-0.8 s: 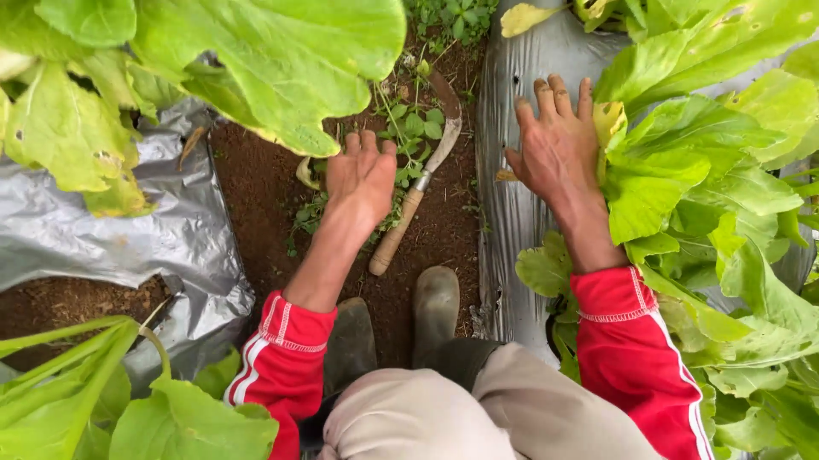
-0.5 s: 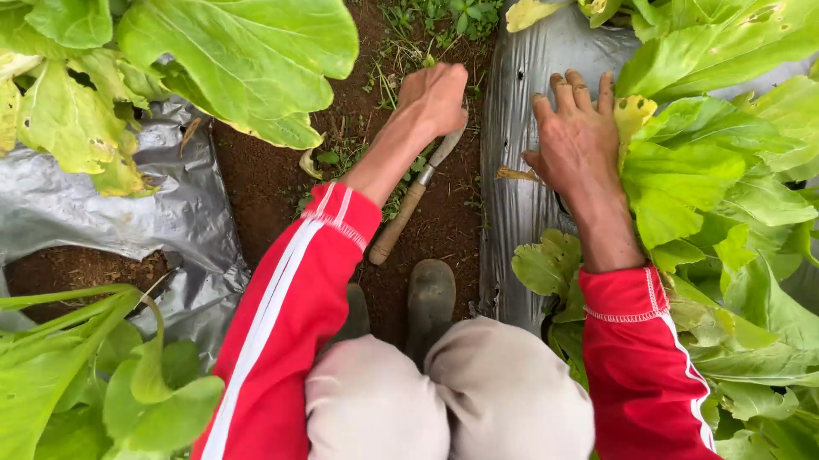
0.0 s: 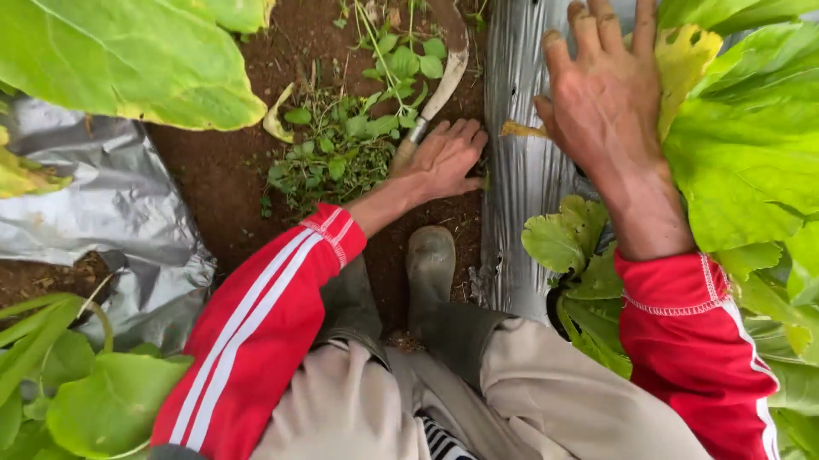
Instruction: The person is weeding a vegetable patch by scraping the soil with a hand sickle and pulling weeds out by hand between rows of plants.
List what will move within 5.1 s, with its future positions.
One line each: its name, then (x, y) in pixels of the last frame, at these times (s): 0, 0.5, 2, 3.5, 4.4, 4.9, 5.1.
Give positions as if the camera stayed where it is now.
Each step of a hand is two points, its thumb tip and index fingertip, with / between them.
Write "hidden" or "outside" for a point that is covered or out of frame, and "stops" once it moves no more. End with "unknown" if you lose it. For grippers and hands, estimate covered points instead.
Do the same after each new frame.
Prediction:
small green weed seedling: (484, 179) (479, 161) outside hidden hidden hidden hidden
left hand: (474, 186)/(477, 143) (462, 178)/(468, 160) (469, 12)/(467, 13) outside outside/(450, 7) outside outside
right hand: (532, 110)/(550, 39) (540, 113)/(535, 62) (545, 91)/(552, 29) (543, 83)/(548, 32) (536, 92)/(544, 41) stops

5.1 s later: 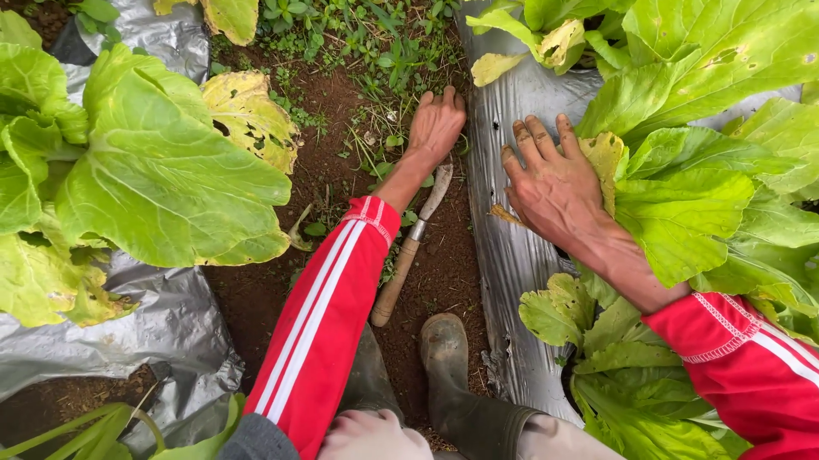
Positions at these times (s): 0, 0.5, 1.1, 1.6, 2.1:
broad-leaved green weed sprigs: (390, 164) (390, 164) (410, 191) (409, 250) (420, 262)
left hand: (440, 115)/(452, 102) (402, 165)/(410, 163) (381, 159)/(386, 141) (422, 220)/(420, 154) (393, 222)/(412, 230)

